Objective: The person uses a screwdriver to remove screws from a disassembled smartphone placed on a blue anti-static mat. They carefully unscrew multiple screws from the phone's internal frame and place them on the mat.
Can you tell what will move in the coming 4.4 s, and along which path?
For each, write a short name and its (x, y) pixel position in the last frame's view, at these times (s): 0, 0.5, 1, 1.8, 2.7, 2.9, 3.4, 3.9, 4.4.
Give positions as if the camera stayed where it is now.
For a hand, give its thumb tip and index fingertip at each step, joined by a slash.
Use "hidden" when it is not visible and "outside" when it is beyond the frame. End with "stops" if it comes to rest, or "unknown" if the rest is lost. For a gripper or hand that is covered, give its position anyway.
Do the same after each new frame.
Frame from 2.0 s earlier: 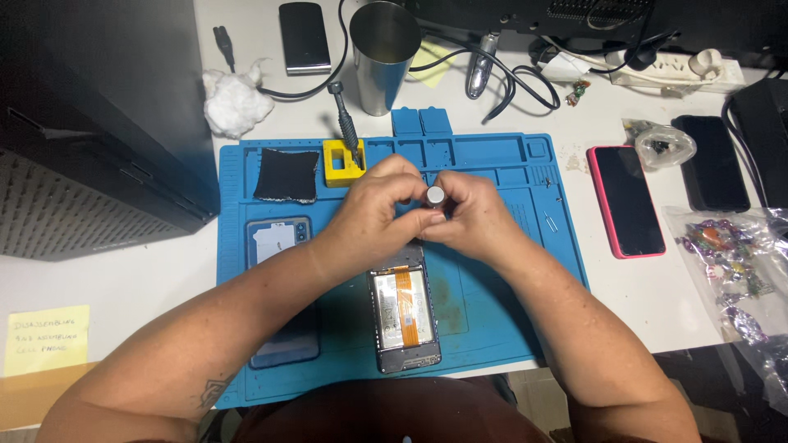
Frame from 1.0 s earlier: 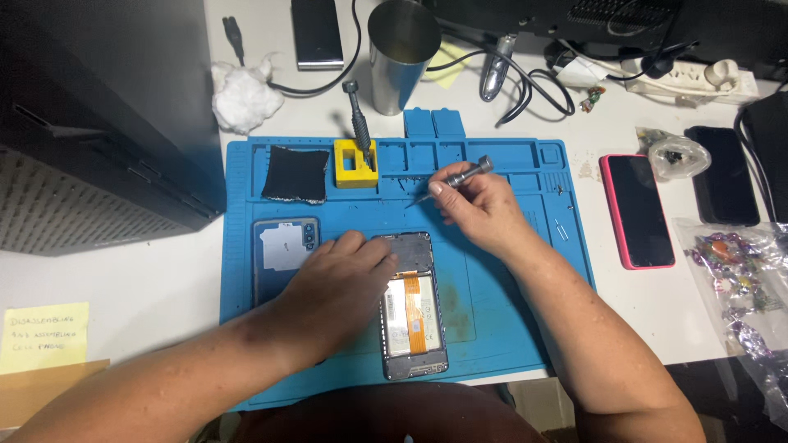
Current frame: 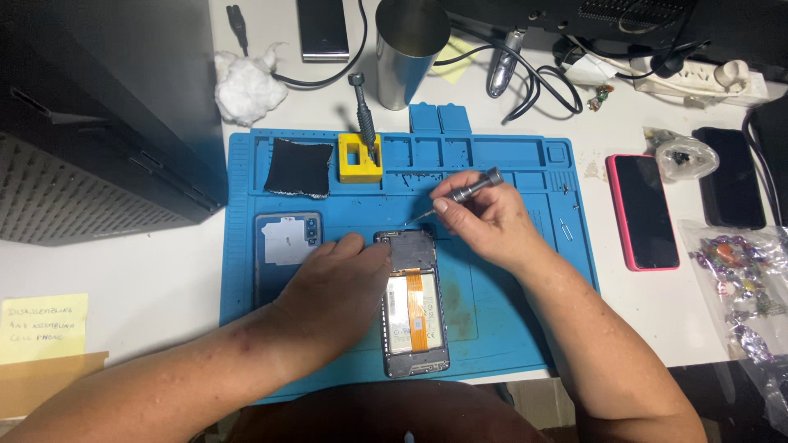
silver precision screwdriver: (459, 196) (455, 202) (452, 205) (449, 210) (445, 218) (444, 219) (456, 211) (455, 216) (462, 213)
left hand: (385, 280)/(389, 266) (380, 278)/(386, 260) (382, 281)/(383, 274) (385, 279)/(384, 278) (389, 281)/(388, 271) (387, 279)/(385, 273) (384, 257)/(386, 250) (397, 252)/(407, 249) (390, 250)/(392, 255)
right hand: (437, 201)/(435, 200) (430, 211)/(430, 206) (429, 213)/(426, 209) (423, 215)/(425, 212) (420, 221)/(422, 216) (420, 223)/(422, 220) (436, 219)/(431, 215) (432, 228)/(427, 221) (437, 226)/(436, 217)

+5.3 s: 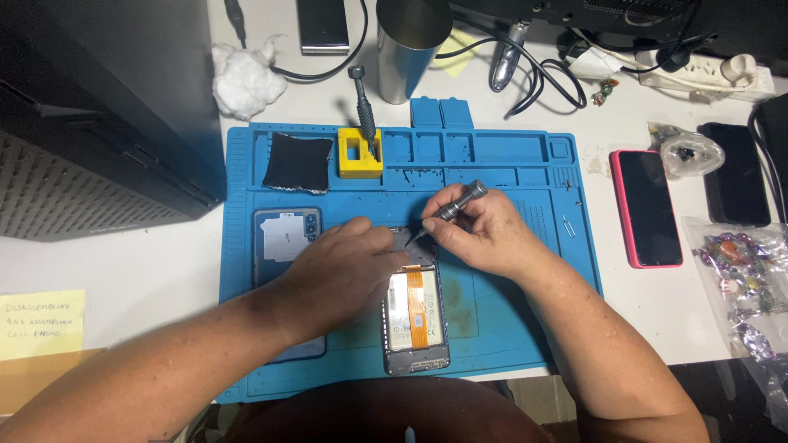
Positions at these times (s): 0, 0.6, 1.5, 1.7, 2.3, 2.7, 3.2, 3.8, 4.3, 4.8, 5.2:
silver precision screwdriver: (449, 210) (452, 208) (460, 217) (460, 217) (457, 226) (453, 233) (450, 235) (445, 246) (455, 220) (458, 230) (449, 239)
left hand: (383, 260)/(394, 276) (385, 265)/(399, 273) (395, 249)/(407, 244) (394, 247)/(406, 247) (396, 248)/(400, 249) (396, 246)/(398, 252) (394, 249)/(396, 252) (393, 250)/(397, 250) (391, 249)/(396, 237) (387, 254)/(392, 256) (389, 250)/(390, 264)
right hand: (429, 222)/(426, 218) (431, 218)/(428, 212) (437, 225)/(434, 218) (436, 225)/(434, 218) (428, 236)/(428, 226) (423, 242)/(424, 232) (422, 241)/(422, 233) (414, 250)/(415, 240) (425, 224)/(426, 215) (430, 244)/(433, 236) (423, 255)/(426, 248)

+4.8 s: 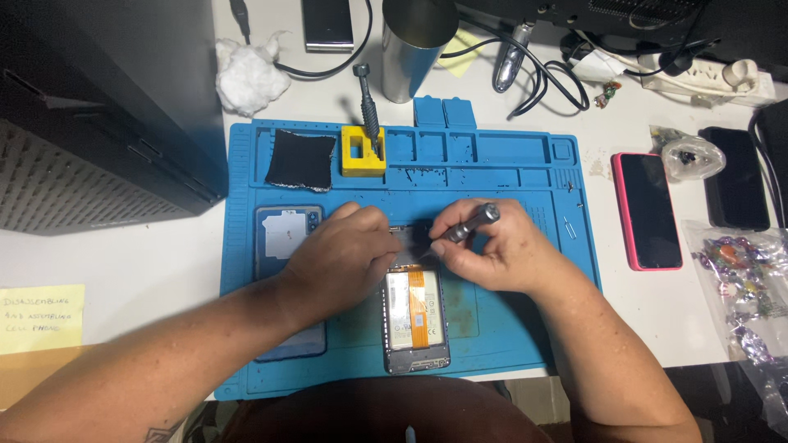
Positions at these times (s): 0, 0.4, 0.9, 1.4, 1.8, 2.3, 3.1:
silver precision screwdriver: (462, 230) (453, 239) (452, 240) (460, 233) (464, 232) (462, 234) (456, 250)
left hand: (390, 254)/(394, 255) (392, 249)/(392, 264) (389, 251)/(391, 263) (398, 262)/(402, 263) (406, 266)/(411, 258) (403, 261)/(409, 259) (399, 260)/(403, 265)
right hand: (433, 244)/(436, 236) (426, 255)/(429, 248) (425, 258)/(428, 248) (433, 246)/(432, 239) (438, 245)/(436, 235) (436, 246)/(435, 238) (422, 261)/(424, 250)

